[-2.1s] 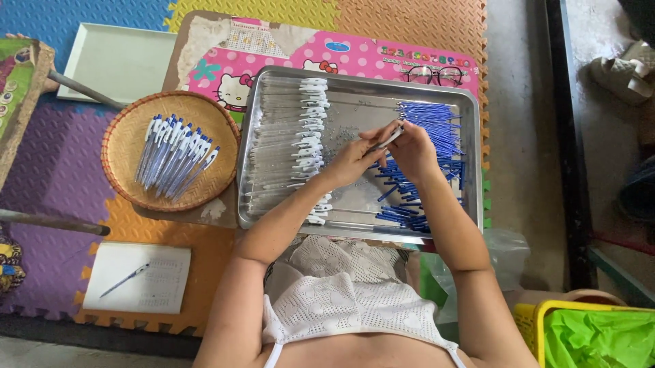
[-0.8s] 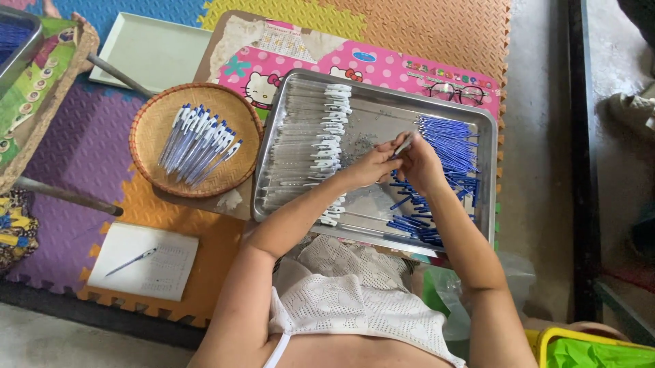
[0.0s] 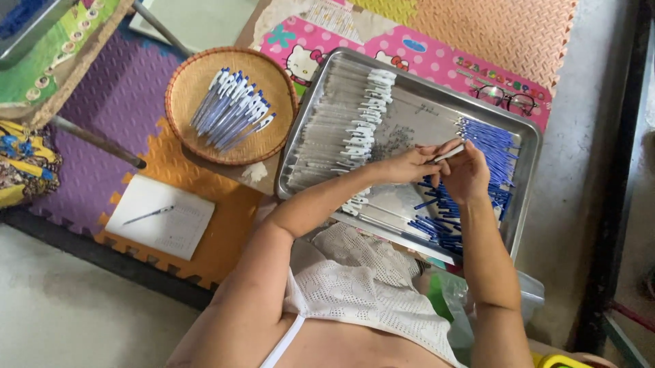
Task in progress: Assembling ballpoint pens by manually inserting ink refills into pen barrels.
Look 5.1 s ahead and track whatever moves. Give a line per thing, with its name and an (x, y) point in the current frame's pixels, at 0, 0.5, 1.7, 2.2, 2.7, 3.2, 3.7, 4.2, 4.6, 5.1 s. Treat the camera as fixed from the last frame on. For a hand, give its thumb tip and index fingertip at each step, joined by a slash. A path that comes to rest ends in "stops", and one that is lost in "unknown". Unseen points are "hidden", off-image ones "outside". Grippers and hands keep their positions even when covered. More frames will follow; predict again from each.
assembled pen with white clip: (442, 156) (449, 147) (470, 140) (457, 146) (444, 134) (292, 83) (263, 125) hidden hidden hidden
left hand: (440, 165)/(452, 165) (442, 165)/(452, 158) (441, 139)/(461, 134) (441, 153)/(447, 151) (434, 139)/(441, 136) (291, 99)/(291, 90) (259, 132)/(255, 124) (249, 131)/(251, 122) (246, 129)/(246, 120) (335, 120)/(337, 111)
right hand: (474, 140)/(441, 150) (439, 150)/(445, 143) (516, 132)/(496, 128) (498, 132)/(475, 131) (501, 132)/(483, 123) (472, 134)/(460, 130) (465, 132)/(454, 129) (454, 133)/(446, 130) (453, 134)/(445, 130) (460, 131)/(449, 129)

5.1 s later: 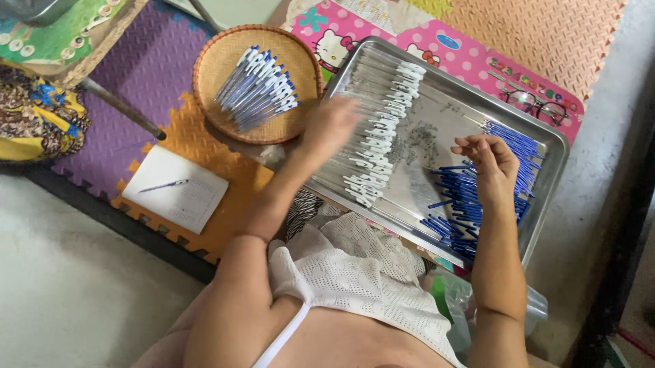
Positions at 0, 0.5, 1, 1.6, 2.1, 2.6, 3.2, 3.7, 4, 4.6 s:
thin blue ink refill: hidden hidden hidden hidden hidden hidden hidden (480, 151) (470, 154) (449, 159)
left hand: (358, 116)/(362, 108) (429, 158)/(429, 153) (430, 155)/(431, 154) (436, 161)/(440, 158) (453, 142)/(456, 137) (430, 113)/(433, 108) (437, 126)/(439, 122) (447, 140)/(455, 139) (448, 142)/(455, 142) (444, 163)/(449, 147)
right hand: (486, 140)/(474, 137) (489, 143)/(478, 141) (484, 164)/(482, 158) (471, 194)/(474, 187) (493, 156)/(499, 145) (442, 168)/(443, 158) (493, 165)/(492, 162) (489, 158)/(486, 148) (487, 158)/(478, 151) (465, 167)/(459, 161)

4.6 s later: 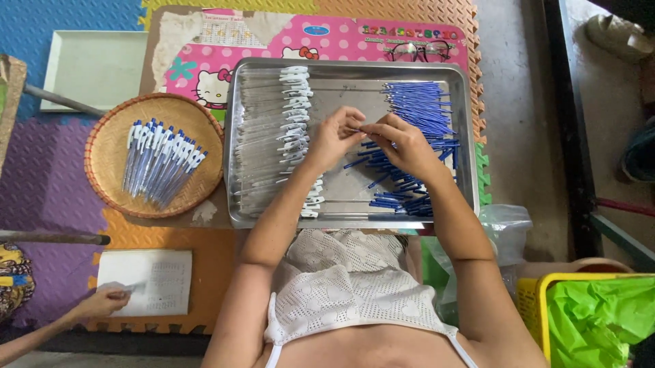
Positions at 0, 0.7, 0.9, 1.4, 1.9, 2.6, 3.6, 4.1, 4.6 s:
thin blue ink refill: (362, 130) (377, 117) (384, 114) (393, 108) (389, 109) (396, 113) hidden hidden hidden
clear pen barrel with white clip: hidden hidden hidden hidden (274, 135) (349, 126) (360, 131) (346, 126) (340, 123)
left hand: (364, 133)/(360, 117) (357, 117)/(357, 112) (363, 120)/(362, 115) (328, 128)/(322, 106) (281, 140)/(281, 134) (358, 128)/(357, 116) (366, 141)/(369, 125) (353, 119)/(354, 108) (343, 115)/(344, 102)
right hand: (375, 133)/(367, 131) (400, 116)/(398, 101) (408, 110)/(393, 107) (409, 103)/(395, 101) (405, 102)/(391, 101) (405, 111)/(394, 107) (383, 115)/(427, 74) (366, 156)/(368, 148) (375, 138)/(377, 131)

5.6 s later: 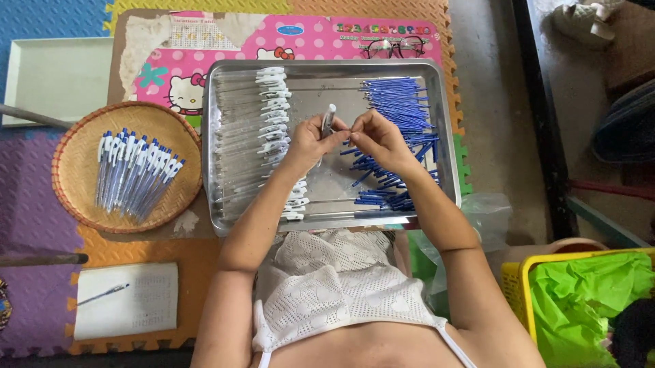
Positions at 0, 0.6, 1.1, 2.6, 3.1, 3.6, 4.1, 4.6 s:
clear pen barrel with white clip: (326, 125) (324, 126) (327, 121) (339, 134) (340, 139) (354, 127) (355, 119) (355, 121)
dark blue pen plunger: (355, 133) (358, 129) (361, 124) (371, 115) (363, 122) (372, 104) hidden hidden
left hand: (346, 135)/(344, 129) (344, 130)/(340, 126) (351, 131)/(345, 123) (346, 140)/(351, 125) (349, 145)/(355, 140) (352, 142)/(360, 142) (352, 139)/(358, 134) (350, 138)/(357, 130)
right hand: (354, 137)/(352, 128) (356, 130)/(348, 120) (357, 128)/(350, 120) (372, 118)/(363, 107) (363, 126)/(348, 112) (373, 111)/(370, 94) (348, 127)/(358, 84) (349, 120)/(346, 109)

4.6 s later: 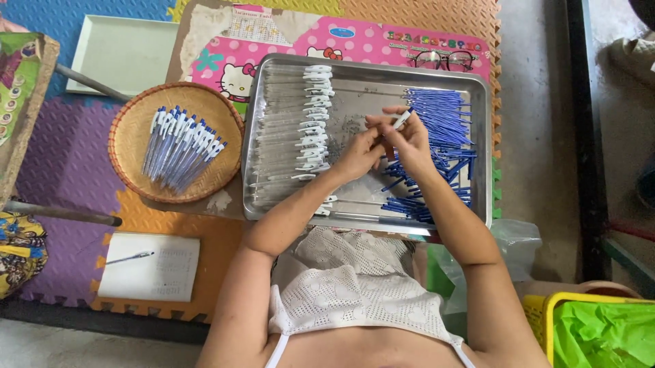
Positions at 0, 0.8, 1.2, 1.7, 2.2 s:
left hand: (386, 143)/(394, 136) (392, 139)/(380, 143) (389, 140)/(377, 146) (394, 142)/(390, 154) (389, 139)/(390, 144)
right hand: (390, 124)/(388, 113) (382, 123)/(384, 104) (389, 120)/(388, 101) (423, 103)/(388, 121) (390, 120)/(389, 109)

